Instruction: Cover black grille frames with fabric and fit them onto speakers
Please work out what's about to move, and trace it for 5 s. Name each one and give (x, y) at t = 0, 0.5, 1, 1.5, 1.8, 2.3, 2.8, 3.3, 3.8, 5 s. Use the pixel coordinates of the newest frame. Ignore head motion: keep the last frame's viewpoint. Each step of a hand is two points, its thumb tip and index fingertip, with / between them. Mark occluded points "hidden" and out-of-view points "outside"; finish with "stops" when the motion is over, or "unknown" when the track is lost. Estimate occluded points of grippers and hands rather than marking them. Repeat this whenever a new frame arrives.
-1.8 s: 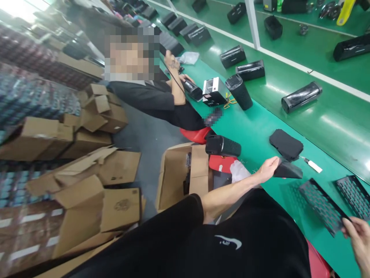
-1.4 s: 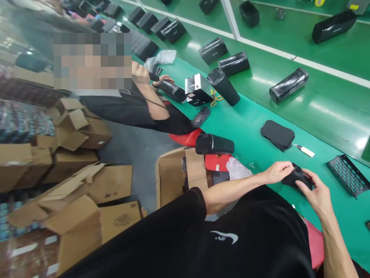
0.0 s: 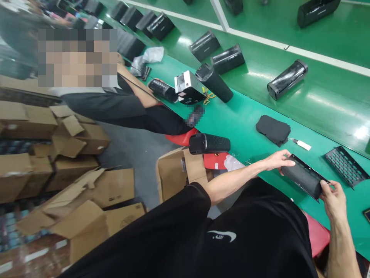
black fabric piece: (303, 178) (307, 178) (309, 179) (310, 179) (310, 178) (310, 178) (311, 177) stops
right hand: (323, 181)/(327, 184) (328, 185)/(335, 187) (331, 186)/(336, 187) (332, 186)/(337, 188) (332, 186)/(338, 188) (330, 186)/(336, 186) stops

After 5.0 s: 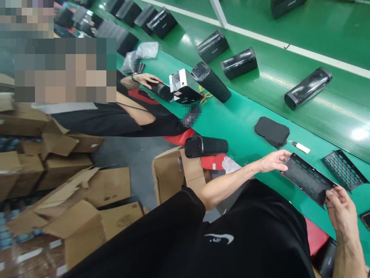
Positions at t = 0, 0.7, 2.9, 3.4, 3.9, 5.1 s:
black fabric piece: (308, 179) (305, 172) hidden hidden hidden hidden
black grille frame: (309, 179) (306, 171) hidden hidden (296, 154) (295, 191)
black speaker: (308, 88) (308, 88) hidden (304, 153) (304, 147) (302, 184)
left hand: (289, 172)/(291, 158) (285, 152)/(290, 151) unknown
right hand: (326, 190)/(332, 189) (330, 183)/(329, 183) unknown

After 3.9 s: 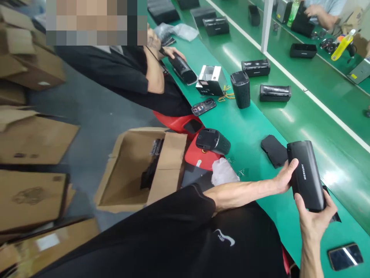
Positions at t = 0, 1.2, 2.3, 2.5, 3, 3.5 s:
black grille frame: (293, 179) (286, 212) (280, 219) (305, 224) (282, 238) (278, 239)
black speaker: (306, 175) (302, 205) (292, 213) (317, 213) (296, 231) (290, 228)
left hand: (293, 160)/(303, 163) (285, 189)/(295, 168) (277, 194)/(279, 179) (283, 191)/(287, 187) (282, 222)/(294, 194) (278, 210)/(281, 191)
right hand: (294, 193)/(322, 190) (298, 233)/(314, 217) (301, 230)/(314, 219) (302, 220)/(316, 208) (287, 248)/(307, 225) (294, 249)/(301, 239)

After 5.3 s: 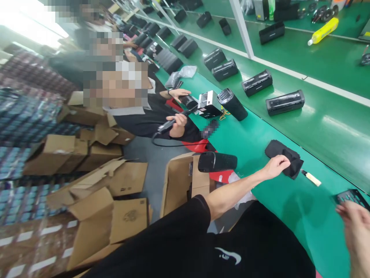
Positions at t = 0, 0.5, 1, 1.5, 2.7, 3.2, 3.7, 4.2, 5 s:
black grille frame: (353, 201) (353, 201) (353, 201) (361, 215) (345, 228) (332, 230) (325, 223) (323, 218) (322, 215)
black fabric piece: (292, 163) (286, 174) (277, 171) (352, 217) (342, 226) (329, 227) (323, 221) (321, 217) (320, 214)
left hand: (289, 164)/(287, 167) (278, 164)/(274, 170) (266, 160)/(269, 165) unknown
right hand: (347, 208)/(347, 205) (294, 180)/(294, 178) (295, 181)/(297, 181) outside (367, 249)/outside (359, 252)/(361, 243) (349, 242)/(351, 235) (349, 236)/(350, 230) (347, 227)/(347, 223)

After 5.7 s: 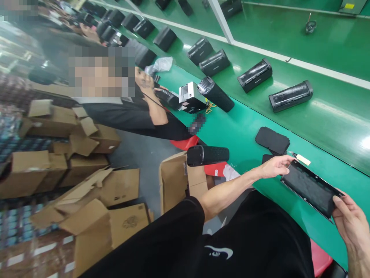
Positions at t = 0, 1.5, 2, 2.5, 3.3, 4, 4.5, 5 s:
black grille frame: (312, 188) (262, 143) (262, 147) (305, 167) (309, 165) (306, 200) (280, 184) (264, 174)
black fabric piece: (310, 188) (261, 144) (262, 148) hidden hidden hidden hidden hidden
black speaker: (291, 96) (296, 95) (354, 126) (299, 190) (295, 176) (293, 213) (256, 187) (237, 173)
left hand: (292, 176)/(299, 163) (252, 154)/(266, 142) (249, 152)/(278, 138) (303, 173)/(323, 158) (315, 166)/(325, 140) (295, 173)/(313, 137) unknown
right hand: (333, 196)/(336, 195) (296, 88)/(298, 95) outside/(364, 113) (319, 185)/(367, 148) (305, 192)/(361, 156) unknown

